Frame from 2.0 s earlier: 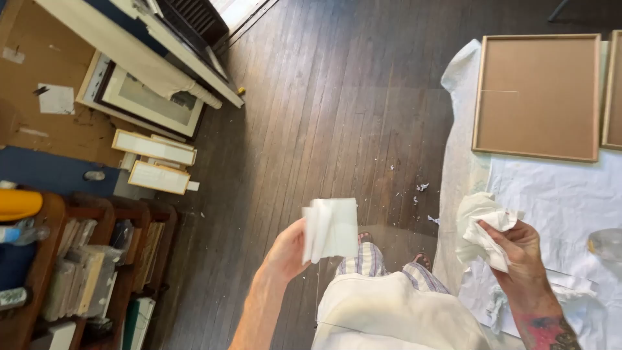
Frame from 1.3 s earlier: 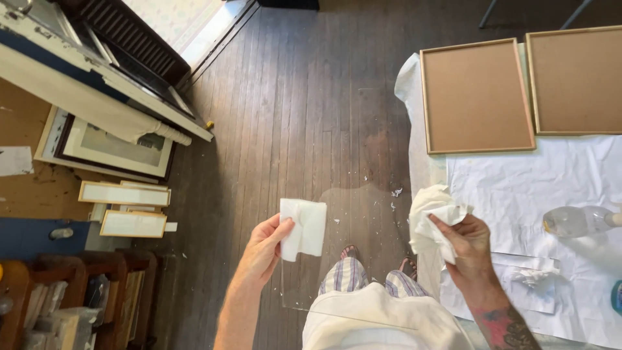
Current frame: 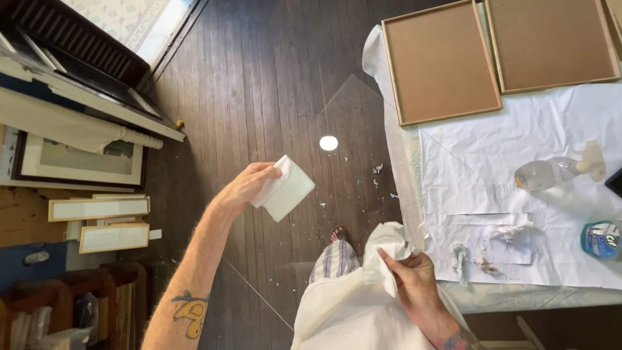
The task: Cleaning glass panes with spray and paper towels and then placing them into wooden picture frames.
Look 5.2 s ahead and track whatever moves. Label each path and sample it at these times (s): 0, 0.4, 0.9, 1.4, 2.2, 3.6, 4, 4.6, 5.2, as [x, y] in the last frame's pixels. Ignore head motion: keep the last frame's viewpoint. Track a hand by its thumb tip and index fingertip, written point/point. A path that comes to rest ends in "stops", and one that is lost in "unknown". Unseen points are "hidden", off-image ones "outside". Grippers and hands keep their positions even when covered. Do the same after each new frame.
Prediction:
clear glass pane: [319, 212] [334, 238] [359, 245] [368, 246] [373, 248] [375, 247] [385, 233] [374, 234] [387, 236]
folded white paper towel: [286, 189] [305, 197] [324, 198] [345, 201] [353, 200] [354, 200] [343, 195] [331, 201] [349, 202]
crumpled white paper towel: [386, 253] [417, 273] [468, 203] [444, 177] [442, 154] [456, 176] [580, 212] [413, 180] [376, 197]
left hand: [281, 170]/[289, 180] [300, 178]/[310, 183] [323, 178]/[328, 192] [346, 178]/[344, 192] [352, 181]/[354, 195] [358, 178]/[348, 192] [341, 179]/[331, 190] [332, 185]/[330, 200] [350, 182]/[347, 200]
right hand: [382, 255]/[393, 254] [416, 271]/[419, 260] [461, 221]/[461, 209] [447, 191]/[441, 184] [436, 188]/[431, 169] [454, 228]/[435, 198] [563, 230]/[578, 206] [422, 208]/[413, 187] [383, 193]/[390, 194]

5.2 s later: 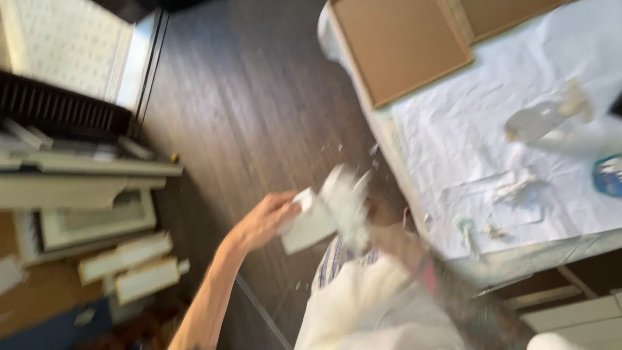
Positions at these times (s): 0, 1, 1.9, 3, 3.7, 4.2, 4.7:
clear glass pane: [360, 243] [371, 245] [368, 239] [355, 245] [337, 246] [335, 252] [330, 250]
crumpled white paper towel: [345, 202] [352, 198] [375, 180] [516, 137] [334, 187] [345, 184] [348, 195]
right hand: [351, 196]/[357, 196] [384, 178]/[381, 173] [413, 174]/[413, 156] [478, 205]/[460, 189] [368, 217]/[348, 199] [378, 215]/[352, 197] [367, 242]/[338, 223]

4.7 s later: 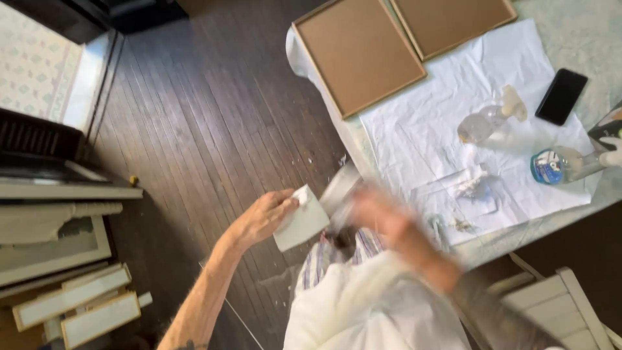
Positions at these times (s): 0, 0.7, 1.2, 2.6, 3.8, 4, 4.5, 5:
clear glass pane: [326, 248] [287, 211] [136, 196] [355, 106] [401, 130] [391, 120] [400, 116] [421, 116]
folded white paper towel: [301, 219] [203, 220] [99, 302] [309, 174] [374, 153] [385, 112] [409, 80] [441, 73]
crumpled white paper towel: [341, 192] [396, 172] [212, 119] [429, 45] [434, 80] [439, 71] [430, 82] [459, 69]
left hand: [299, 201]/[303, 212] [183, 213]/[201, 216] [67, 316]/[91, 297] [297, 189]/[305, 184] [375, 163]/[377, 156] [383, 124]/[392, 122] [409, 87]/[421, 82] [427, 79]/[437, 69]
right hand: [361, 235]/[334, 218] [414, 185]/[405, 157] [225, 131]/[210, 101] [430, 65]/[431, 45] [438, 91]/[434, 82] [437, 96]/[440, 86] [425, 97]/[431, 85] [437, 98]/[443, 76]

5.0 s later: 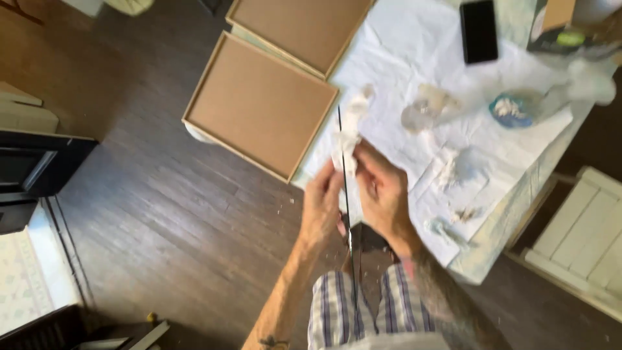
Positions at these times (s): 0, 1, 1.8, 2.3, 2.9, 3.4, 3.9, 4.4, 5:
clear glass pane: [348, 206] [343, 227] [350, 210] [356, 221] [352, 218] [356, 213] [359, 199] [357, 203] [363, 202]
folded white paper towel: [338, 154] [343, 238] [351, 257] [361, 286] [356, 269] [355, 237] [356, 213] [344, 186] [342, 155]
crumpled white paper towel: [354, 131] [358, 216] [368, 240] [379, 269] [374, 251] [367, 229] [367, 184] [364, 175] [349, 126]
left hand: [329, 171]/[332, 148] [342, 243]/[346, 231] [356, 271]/[355, 255] [366, 297]/[363, 279] [362, 277]/[358, 260] [359, 246]/[354, 231] [355, 224]/[352, 212] [349, 198]/[347, 184] [337, 160]/[334, 150]
right hand: [352, 170]/[343, 149] [358, 228]/[354, 222] [370, 254]/[366, 245] [374, 282]/[369, 275] [375, 260]/[371, 249] [366, 233]/[360, 223] [365, 210]/[360, 198] [359, 178]/[356, 170] [347, 137]/[346, 127]

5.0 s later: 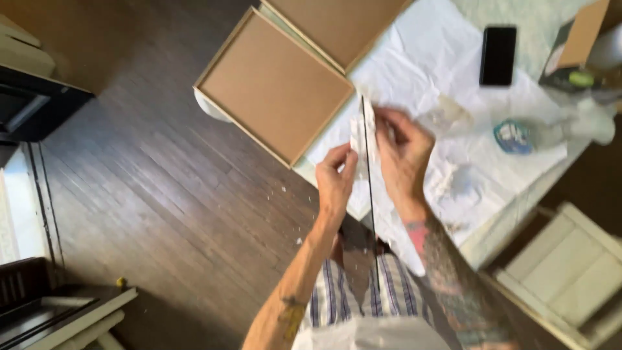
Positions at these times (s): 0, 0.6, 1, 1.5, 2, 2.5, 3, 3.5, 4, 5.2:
clear glass pane: [369, 190] [355, 190] [353, 189] [336, 194] [314, 197] [312, 188] [309, 195] [300, 190] [299, 189] [314, 189]
folded white paper towel: [357, 141] [341, 108] [345, 192] [323, 234] [287, 227] [266, 227] [258, 232] [251, 234] [257, 224] [274, 228]
crumpled white paper towel: [369, 115] [362, 121] [359, 162] [345, 208] [349, 189] [330, 155] [294, 197] [310, 236] [367, 205] [332, 151]
left hand: [352, 146]/[350, 135] [347, 131]/[345, 118] [345, 192]/[346, 183] [318, 240]/[328, 220] [275, 237]/[270, 215] [255, 237]/[246, 217] [253, 239]/[234, 217] [236, 239]/[239, 224] [261, 230]/[245, 217] [278, 230]/[275, 246]
right hand: [365, 125]/[366, 115] [359, 120]/[359, 111] [359, 158]/[358, 149] [342, 213]/[339, 200] [339, 190]/[338, 182] [322, 175]/[320, 165] [303, 217]/[294, 216] [315, 246]/[311, 240] [343, 219]/[344, 215] [327, 184]/[325, 167]

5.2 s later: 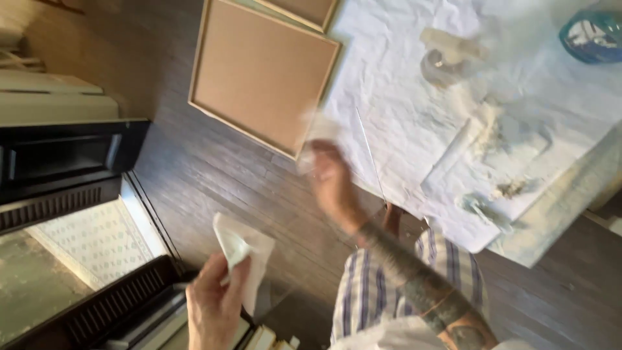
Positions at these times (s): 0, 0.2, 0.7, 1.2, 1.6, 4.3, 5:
clear glass pane: [296, 194] [288, 196] [287, 193] [263, 244] [233, 297] [39, 324] [186, 225]
folded white paper towel: [245, 256] [241, 260] [230, 249] [196, 324] outside outside [280, 322]
crumpled white paper towel: [319, 139] [325, 201] [385, 149] [358, 175] [287, 175] hidden outside
left hand: [246, 260]/[253, 273] [242, 260]/[249, 268] [231, 254]/[227, 239] [191, 327]/[201, 316] outside outside [278, 333]/[288, 315]
right hand: [324, 177]/[313, 160] [336, 207]/[318, 202] [381, 164]/[383, 151] [365, 173]/[357, 162] [296, 170]/[282, 153] unknown

